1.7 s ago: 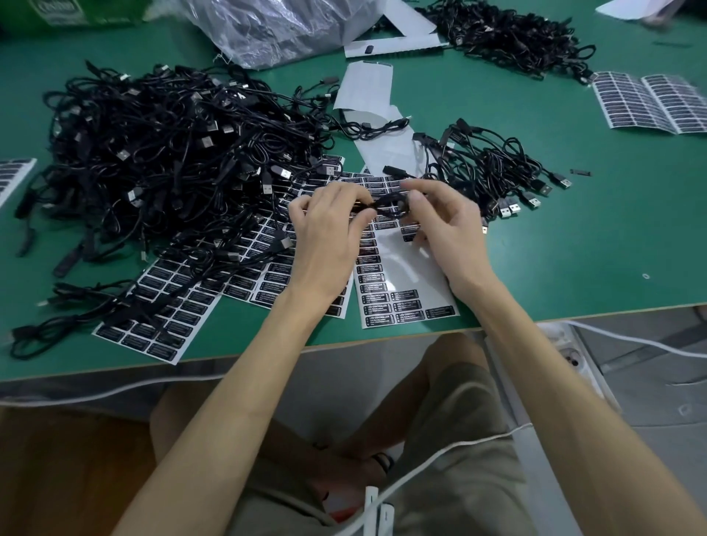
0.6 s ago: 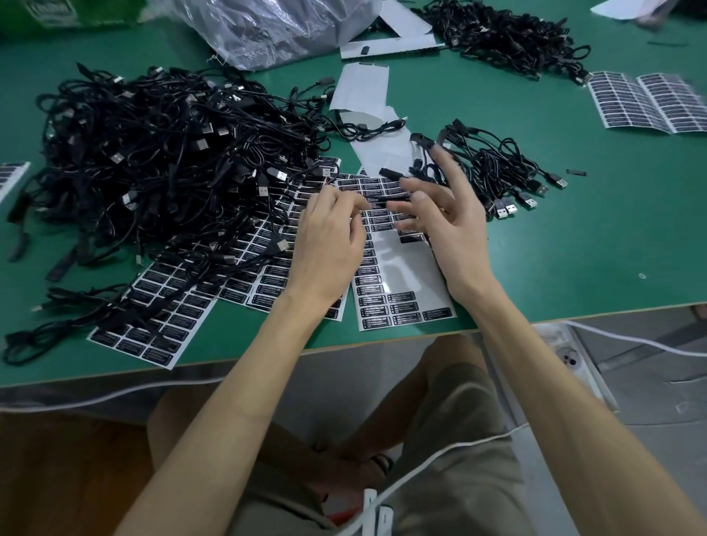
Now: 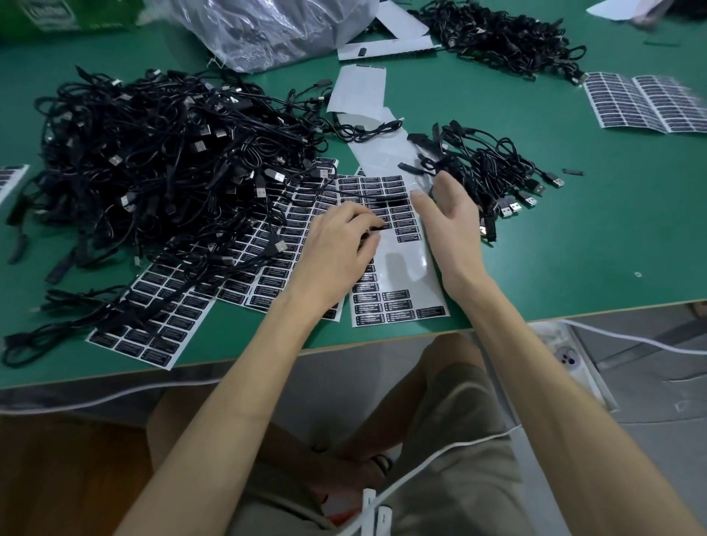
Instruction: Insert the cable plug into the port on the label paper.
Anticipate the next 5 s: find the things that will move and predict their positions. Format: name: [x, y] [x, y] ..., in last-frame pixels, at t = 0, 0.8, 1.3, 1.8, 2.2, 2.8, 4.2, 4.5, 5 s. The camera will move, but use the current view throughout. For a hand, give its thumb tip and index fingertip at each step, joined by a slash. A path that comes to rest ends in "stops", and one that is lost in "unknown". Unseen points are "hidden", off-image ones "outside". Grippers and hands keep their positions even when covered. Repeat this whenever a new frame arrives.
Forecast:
black USB cable: hidden [294, 201] [295, 209] [369, 220] [361, 197] [349, 238] [318, 301] stops
partly used sheet of black labels: [391, 254] [391, 259] [391, 259] [391, 259] [391, 259] [391, 259] [372, 269] [365, 262] [366, 261]
left hand: [376, 229]/[380, 219] [305, 203]/[318, 192] [329, 222]/[315, 214] [396, 220]/[399, 207] [293, 182]/[305, 206] [312, 183]/[329, 190] [363, 210]/[372, 231] [345, 208]/[351, 225] [351, 209]/[359, 226]
right hand: [412, 193]/[442, 171] [389, 225]/[369, 223] [378, 232]/[365, 222] [372, 230]/[372, 223] [392, 209]/[391, 202] [363, 253]/[357, 237] [354, 255]/[362, 201] [363, 251]/[372, 217] [369, 244]/[375, 231]

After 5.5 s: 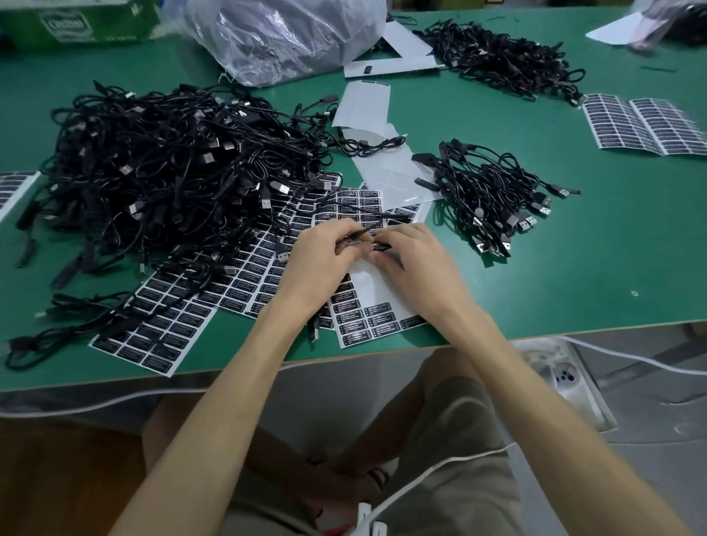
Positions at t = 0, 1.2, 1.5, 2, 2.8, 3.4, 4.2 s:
small black label sticker: [372, 236] [388, 228] [391, 225] [385, 231] [380, 241] stops
left hand: [368, 243]/[370, 244] [364, 220]/[363, 231] [343, 218]/[359, 230] [357, 237]/[370, 250] [365, 247]/[372, 236] [371, 251]/[371, 237] [371, 252]/[374, 240]
right hand: [370, 251]/[377, 241] [394, 234]/[392, 233] [403, 231]/[402, 229] [399, 235]/[397, 231] [396, 239]/[391, 236] stops

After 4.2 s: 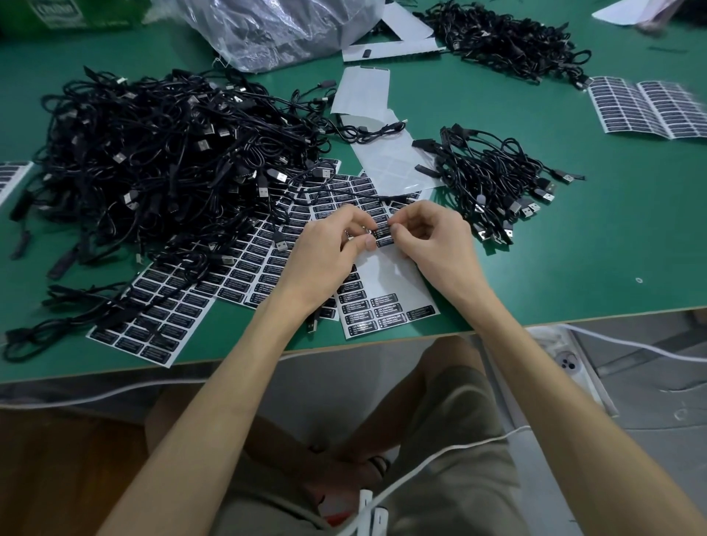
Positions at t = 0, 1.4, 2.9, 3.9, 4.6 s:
black USB cable: [317, 309] [318, 306] [320, 302] [351, 276] [446, 186]
left hand: [371, 239]/[373, 228] [357, 228]/[371, 219] [379, 238]/[372, 231] [378, 229]/[378, 229] [311, 213]/[321, 200]
right hand: [398, 228]/[392, 225] [394, 223]/[387, 222] [384, 234]/[386, 234] [422, 203]/[427, 193] [443, 201]/[454, 183]

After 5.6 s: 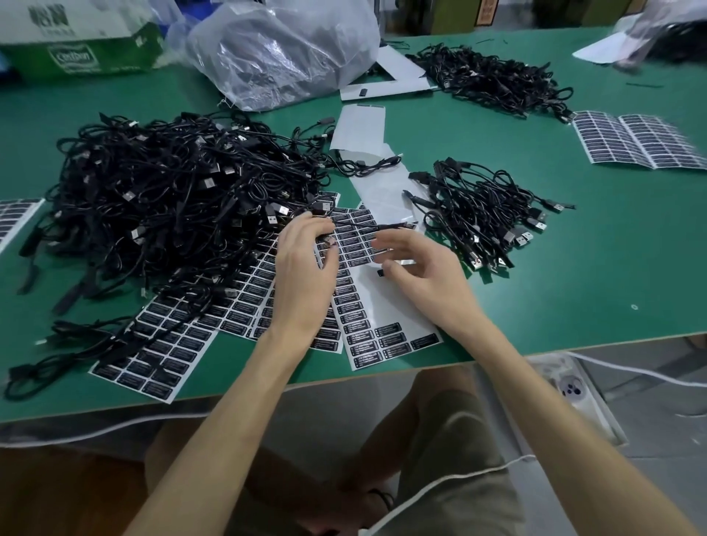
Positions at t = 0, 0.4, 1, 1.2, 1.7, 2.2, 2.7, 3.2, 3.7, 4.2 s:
black USB cable: [328, 239] [332, 239] [343, 247] [335, 244] [302, 224] [334, 287] [353, 298] [349, 305] [352, 306] [348, 315]
small black label sticker: [383, 272] [383, 272] [383, 272] [383, 272] [383, 272] [383, 272] [383, 272] [383, 272] [376, 264] [368, 272]
left hand: [330, 244]/[333, 225] [326, 241]/[341, 232] [320, 254]/[347, 243] [320, 245]/[340, 241] [280, 255]/[286, 234] [272, 219]/[295, 220] [290, 224]/[310, 236] [331, 236]/[344, 241] [337, 241]/[348, 259] [336, 241]/[346, 256]
right hand: [390, 261]/[378, 236] [380, 264]/[370, 245] [368, 203]/[349, 226] [308, 194]/[301, 236] [296, 215]/[302, 235] [344, 291]/[332, 283] [389, 257]/[381, 245] [367, 277]/[373, 253] [374, 271]/[374, 261] [370, 275]/[366, 270]

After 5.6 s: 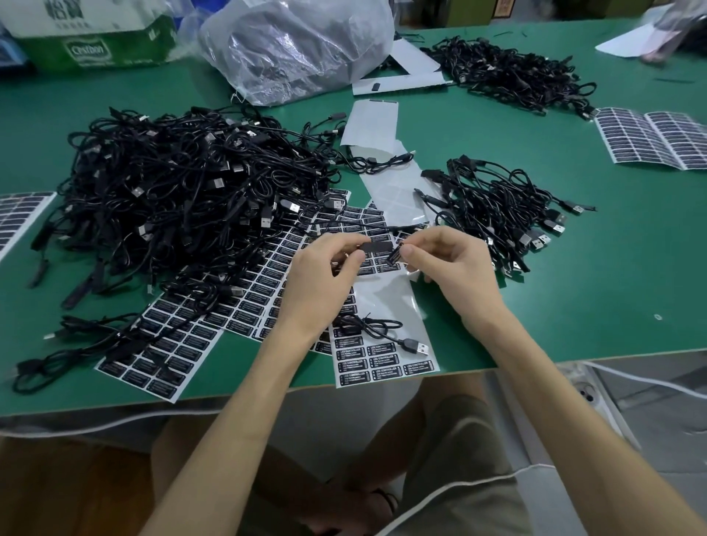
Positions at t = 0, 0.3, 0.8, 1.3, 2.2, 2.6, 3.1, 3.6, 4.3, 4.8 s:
black USB cable: [362, 325] [370, 325] stops
small black label sticker: [394, 254] [392, 252] [394, 252] [412, 241] [392, 248] [389, 259] stops
left hand: [360, 253]/[370, 237] [374, 261]/[381, 241] [382, 261]/[375, 255] [383, 260]/[374, 257] [371, 259]/[379, 242] [380, 257]/[392, 245] [378, 259]/[388, 254] [376, 259]/[384, 245] [379, 266]/[380, 250] [381, 268]/[382, 252]
right hand: [402, 251]/[405, 248] [403, 249]/[408, 248] [400, 250]/[407, 249] [421, 241]/[426, 240] [389, 265]/[388, 238] [379, 272]/[380, 242] [380, 271]/[385, 252] [397, 259]/[395, 259] stops

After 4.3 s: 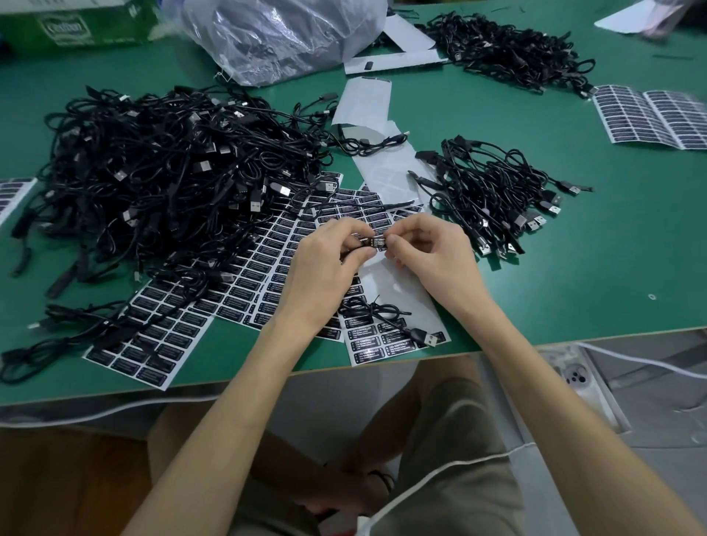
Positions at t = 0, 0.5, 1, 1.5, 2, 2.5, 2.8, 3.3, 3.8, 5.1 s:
left hand: [372, 250]/[373, 234] [375, 252]/[375, 235] [374, 250]/[376, 236] [378, 249]/[377, 236] [372, 239]/[373, 235] [366, 232]/[371, 234] [370, 236]/[373, 234] [366, 234]/[371, 232] [370, 236]/[372, 233] [368, 242]/[376, 238]

